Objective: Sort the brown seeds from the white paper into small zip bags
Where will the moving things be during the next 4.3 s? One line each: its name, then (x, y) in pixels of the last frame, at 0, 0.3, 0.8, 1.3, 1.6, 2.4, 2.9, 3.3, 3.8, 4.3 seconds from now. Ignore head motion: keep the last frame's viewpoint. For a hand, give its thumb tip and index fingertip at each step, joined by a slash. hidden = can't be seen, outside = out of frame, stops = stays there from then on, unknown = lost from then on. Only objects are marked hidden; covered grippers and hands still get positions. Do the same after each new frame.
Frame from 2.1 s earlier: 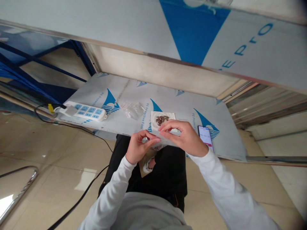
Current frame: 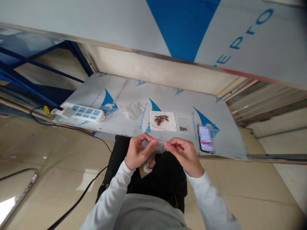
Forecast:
small clear zip bag: (159, 148) (165, 151) (169, 139) (188, 123) (183, 124) stops
small clear zip bag: hidden hidden hidden hidden hidden (128, 109) (141, 125) (146, 137) (149, 144) (153, 148)
left hand: (157, 142)/(156, 142) (169, 146)/(167, 146) (162, 132)/(165, 139) (133, 107)/(130, 105) (133, 107)/(130, 105) (137, 114)/(135, 112) (141, 125)/(144, 118) (141, 133)/(146, 138) (149, 146)/(148, 151) (156, 156)/(157, 136)
right hand: (165, 145)/(165, 146) (170, 148)/(169, 146) (176, 133)/(175, 132) (188, 118)/(193, 115) (185, 126)/(186, 122) (159, 127)/(156, 123) (156, 119)/(150, 121) (156, 138)/(150, 132) (154, 142)/(149, 141) (154, 146)/(154, 140)

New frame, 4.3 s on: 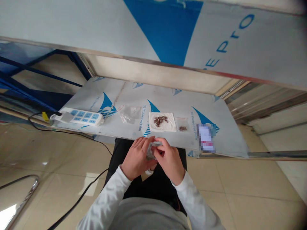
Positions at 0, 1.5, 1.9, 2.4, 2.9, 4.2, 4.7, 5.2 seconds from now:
small clear zip bag: (152, 151) (148, 137) (146, 138) (140, 138) (143, 138) (145, 139) (148, 135) (150, 139)
left hand: (155, 159)/(155, 139) (156, 138)/(154, 129) (154, 138)/(150, 129) (147, 138)/(143, 130) (150, 138)/(146, 129) (140, 131)/(140, 132) (142, 133)/(143, 132) (146, 136)/(147, 135)
right hand: (154, 149)/(153, 143) (152, 134)/(150, 131) (160, 125)/(156, 124) (159, 125)/(159, 125) (159, 125)/(159, 124) (166, 122)/(165, 121) (160, 128)/(154, 126) (156, 140)/(155, 140)

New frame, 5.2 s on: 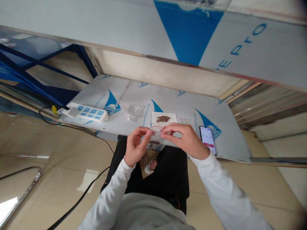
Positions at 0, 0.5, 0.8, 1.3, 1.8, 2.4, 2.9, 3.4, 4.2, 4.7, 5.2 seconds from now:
small clear zip bag: (155, 136) (156, 140) (155, 143) (159, 147) (167, 151) (164, 148) (161, 148) (165, 148) (186, 125) stops
small clear zip bag: hidden hidden hidden hidden hidden hidden hidden hidden (131, 110) (149, 132) (157, 144)
left hand: (152, 133)/(152, 132) (153, 135)/(153, 135) (155, 137)/(155, 137) (159, 140)/(158, 141) (167, 146)/(166, 145) (161, 143)/(161, 144) (161, 144)/(160, 146) (162, 143)/(162, 145) (140, 113)/(139, 111) (154, 133)/(152, 129) (149, 138)/(150, 140)
right hand: (162, 137)/(160, 137) (162, 137)/(161, 137) (162, 139)/(161, 138) (165, 143)/(165, 142) (171, 146)/(170, 147) (168, 145)/(167, 146) (167, 147)/(165, 147) (174, 146)/(169, 147) (185, 125)/(188, 121) (156, 128)/(155, 128) (166, 141)/(167, 143)

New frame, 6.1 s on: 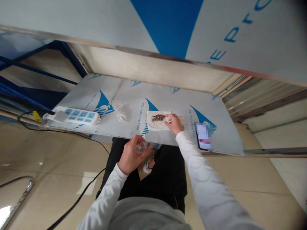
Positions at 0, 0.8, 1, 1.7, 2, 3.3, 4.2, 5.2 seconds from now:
small clear zip bag: (141, 148) (145, 142) (149, 143) (141, 143) (140, 143) (148, 155) (145, 147) (149, 148)
pinch of brown seeds: (166, 119) (156, 130) (151, 139) hidden hidden hidden hidden hidden
left hand: (150, 147)/(145, 142) (152, 142)/(148, 135) (156, 143)/(155, 135) (150, 141)/(145, 135) (149, 141)/(144, 135) (150, 143)/(149, 135) (142, 136)/(141, 137) (147, 144)/(147, 143)
right hand: (165, 122)/(163, 118) (156, 129)/(154, 125) (151, 142)/(148, 137) (163, 120)/(160, 118) (162, 120)/(159, 118) (155, 142)/(153, 142) (161, 119)/(160, 118) (156, 149)/(151, 146)

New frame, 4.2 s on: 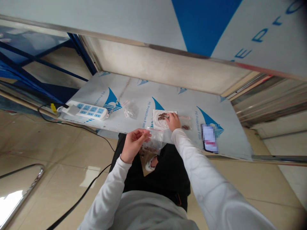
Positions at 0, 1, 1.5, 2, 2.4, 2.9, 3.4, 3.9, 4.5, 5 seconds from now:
small clear zip bag: (153, 142) (160, 147) (165, 174) (172, 200) (172, 208) (173, 210) (170, 208) (171, 203) (174, 198) (178, 166)
left hand: (150, 132)/(149, 133) (156, 140)/(156, 139) (157, 152)/(157, 151) (158, 164)/(157, 161) (160, 167)/(159, 163) (162, 168)/(161, 163) (155, 165)/(154, 163) (162, 167)/(159, 164) (168, 164)/(167, 160) (165, 141)/(169, 147)
right hand: (167, 118)/(166, 117) (165, 145)/(160, 141) (165, 158)/(168, 146) (167, 170)/(167, 156) (167, 169)/(164, 166) (168, 171)/(164, 167) (173, 171)/(169, 165) (168, 170)/(166, 164) (172, 166)/(168, 163) (180, 150)/(176, 145)

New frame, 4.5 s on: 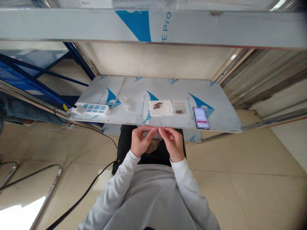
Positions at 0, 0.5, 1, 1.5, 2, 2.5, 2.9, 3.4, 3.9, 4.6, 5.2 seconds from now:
small clear zip bag: (155, 136) (160, 126) (178, 104) (176, 103) stops
small clear zip bag: hidden hidden (125, 101) (121, 100) (141, 104) (153, 116) (147, 117) (151, 121) (152, 123) (150, 124) (143, 127)
left hand: (157, 129)/(157, 128) (155, 116)/(160, 122) (130, 104)/(123, 102) (125, 100)/(123, 99) (143, 100)/(142, 102) (150, 115)/(150, 118) (151, 116)/(151, 118) (150, 118)/(150, 120) (149, 117)/(147, 122) (154, 128)/(155, 117) (149, 129)/(147, 122)
right hand: (160, 129)/(158, 130) (167, 120)/(165, 119) (179, 103)/(183, 100) (172, 122)/(173, 119) (149, 104)/(149, 105) (157, 107)/(156, 111) (149, 112)/(150, 112) (153, 116)/(153, 117) (156, 117)/(158, 115) (152, 121)/(151, 125) (158, 107)/(156, 107)

